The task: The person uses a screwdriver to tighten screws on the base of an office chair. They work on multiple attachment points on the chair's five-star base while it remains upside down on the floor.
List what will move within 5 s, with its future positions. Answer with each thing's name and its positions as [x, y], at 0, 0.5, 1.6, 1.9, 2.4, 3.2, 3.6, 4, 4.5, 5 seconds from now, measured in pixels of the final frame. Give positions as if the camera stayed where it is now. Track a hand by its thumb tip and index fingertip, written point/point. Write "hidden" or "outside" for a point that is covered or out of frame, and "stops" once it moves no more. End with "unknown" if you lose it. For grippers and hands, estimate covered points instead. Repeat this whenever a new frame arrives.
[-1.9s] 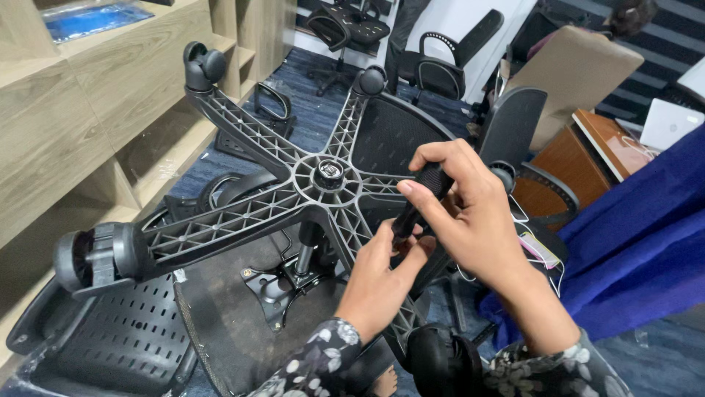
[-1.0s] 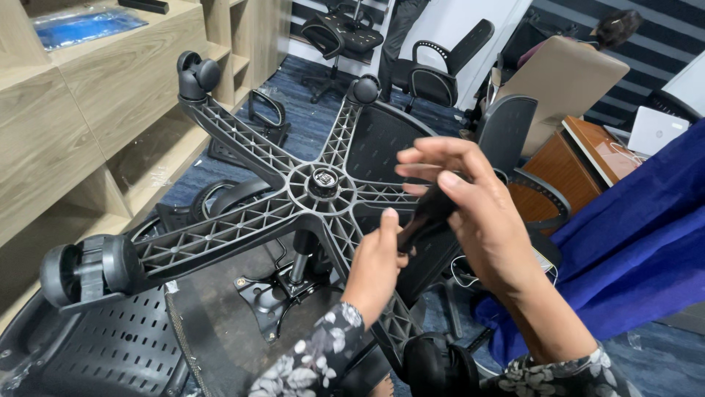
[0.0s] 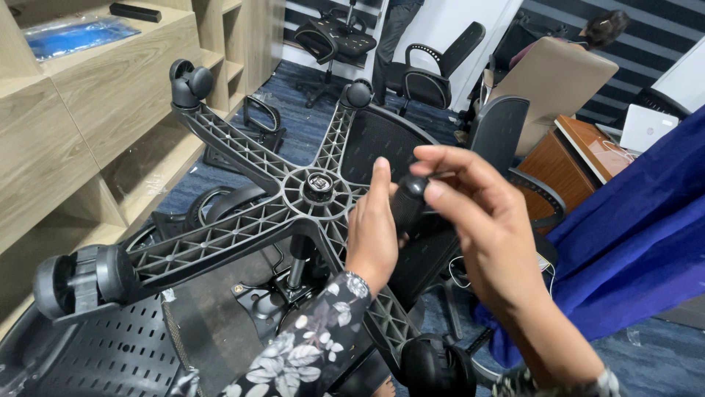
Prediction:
black-handled screwdriver: [404, 212] [434, 230] [399, 198] [408, 177] [435, 190] [401, 195] [411, 215] [406, 206] [410, 204] [390, 209]
left hand: [375, 168]/[409, 203] [374, 179]/[397, 193] [353, 136]/[353, 120] [398, 166]/[406, 156] [431, 175]/[433, 158] [363, 163]/[374, 159] [404, 257]/[384, 252] [376, 266]/[374, 251] [386, 283]/[380, 256] [370, 274]/[375, 250]
right hand: [432, 190]/[420, 153] [452, 137]/[401, 172] [395, 210]/[400, 159] [395, 182]/[408, 151] [436, 113]/[404, 118] [397, 176]/[411, 151] [406, 169]/[433, 164] [421, 168]/[424, 137] [396, 185]/[433, 156] [404, 181]/[389, 148]

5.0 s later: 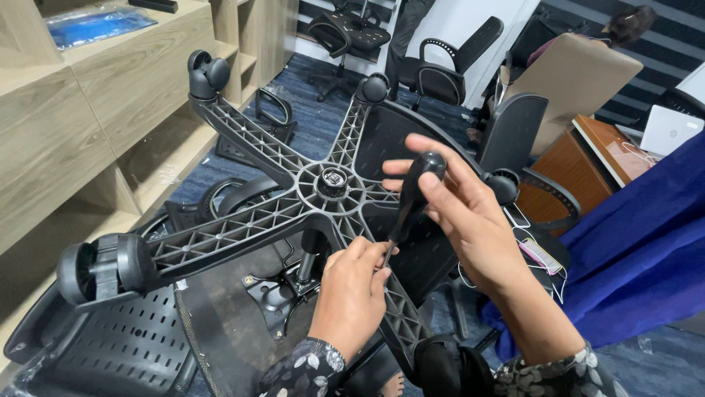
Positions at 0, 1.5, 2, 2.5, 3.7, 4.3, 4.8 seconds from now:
black-handled screwdriver: [411, 206] [419, 218] [411, 220] [432, 225] [433, 215] [438, 212] [427, 211]
left hand: [386, 270]/[391, 247] [393, 266]/[394, 244] [385, 267]/[395, 263] [393, 263]/[393, 254] [396, 270]/[396, 254] [390, 262]/[396, 253] [408, 267]/[393, 243]
right hand: [427, 179]/[412, 145] [404, 208]/[426, 171] [430, 211]/[416, 159] [413, 209]/[442, 173] [458, 210]/[434, 156] [425, 206]/[436, 179] [417, 217]/[431, 180]

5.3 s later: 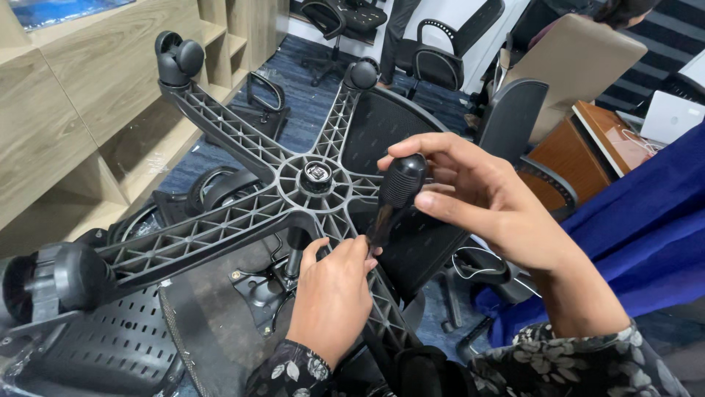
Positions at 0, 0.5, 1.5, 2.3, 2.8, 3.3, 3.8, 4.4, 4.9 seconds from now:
black-handled screwdriver: [390, 207] [388, 197] [386, 200] [404, 220] [398, 218] [395, 214] [398, 208] [400, 212] [404, 222]
left hand: [369, 258]/[370, 254] [366, 261]/[371, 252] [366, 264]/[365, 266] [364, 274]/[370, 269] [364, 277]/[368, 275] [373, 279]/[366, 277] stops
right hand: [420, 201]/[397, 154] [389, 195]/[387, 137] [386, 198]/[392, 154] [395, 195]/[397, 148] [421, 212]/[408, 178] [394, 205]/[404, 168] [395, 200]/[410, 162] [419, 203]/[414, 164] [424, 214]/[404, 173]

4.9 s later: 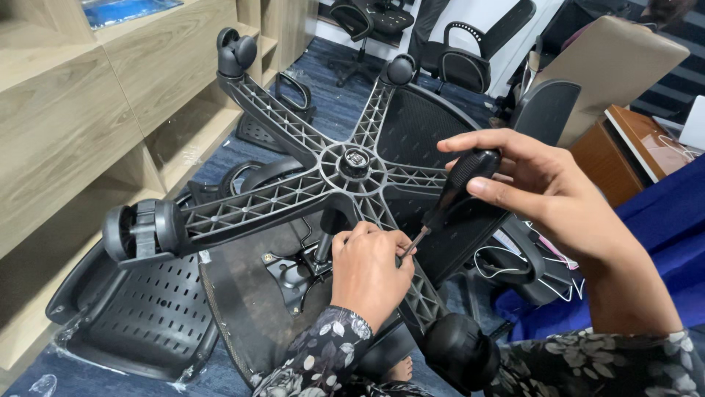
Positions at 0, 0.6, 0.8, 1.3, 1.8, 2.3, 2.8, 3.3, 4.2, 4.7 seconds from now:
black-handled screwdriver: [451, 196] [457, 200] [456, 197] [447, 184] [473, 179] [450, 174] [481, 137] [486, 196] [483, 79] [466, 115]
black five-star chair base with casters: [354, 169] [354, 168] [354, 169] [362, 170] [387, 171] [406, 177] [382, 173] [379, 172] [392, 173] [380, 160]
left hand: [409, 255]/[408, 253] [409, 256]/[408, 252] [408, 257]/[409, 249] [415, 258]/[413, 250] [426, 270]/[417, 246] [422, 272]/[399, 249] [395, 276]/[373, 264] [389, 269]/[371, 259] [420, 269]/[362, 222] [352, 266]/[323, 248]
right hand: [470, 189]/[452, 151] [480, 198]/[469, 140] [479, 184]/[467, 142] [432, 161]/[465, 139] [484, 153]/[457, 125] [440, 152]/[443, 137] [489, 114]/[487, 63] [482, 173]/[492, 134] [497, 55]/[488, 12] [473, 101]/[465, 64]

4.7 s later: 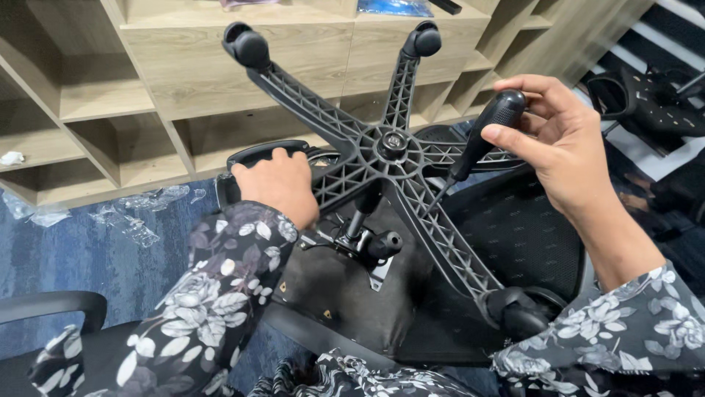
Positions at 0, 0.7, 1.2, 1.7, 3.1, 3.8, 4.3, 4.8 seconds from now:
black-handled screwdriver: [476, 146] [479, 155] [439, 150] [419, 157] [429, 163] [438, 156] [431, 153] [429, 155]
black five-star chair base with casters: [391, 150] [397, 142] [397, 146] [400, 148] [405, 151] [409, 148] [407, 144] [404, 142]
left hand: [300, 203]/[295, 174] [365, 202]/[357, 180] [381, 248]/[374, 194] [392, 239]/[387, 194] [396, 228]/[392, 215] stops
right hand: [491, 136]/[501, 91] [496, 141]/[521, 92] [455, 140]/[471, 91] [435, 151]/[433, 89] [409, 159]/[441, 119] [436, 151]/[444, 83] [412, 131]/[436, 102] [420, 133]/[438, 121]

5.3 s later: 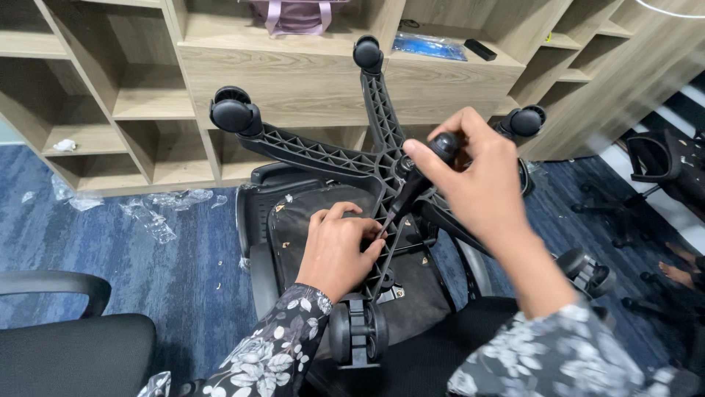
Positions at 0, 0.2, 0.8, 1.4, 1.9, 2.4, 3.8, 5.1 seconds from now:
black-handled screwdriver: [415, 184] [418, 183] [415, 177] [416, 188] [423, 182] [427, 188] [427, 193] [430, 196]
right hand: [414, 150]/[439, 150] [406, 148]/[423, 119] [413, 145]/[418, 110] [401, 178]/[412, 114] [423, 148]/[441, 152] [423, 149]/[450, 153] [433, 172]/[434, 134] [434, 149]/[445, 150]

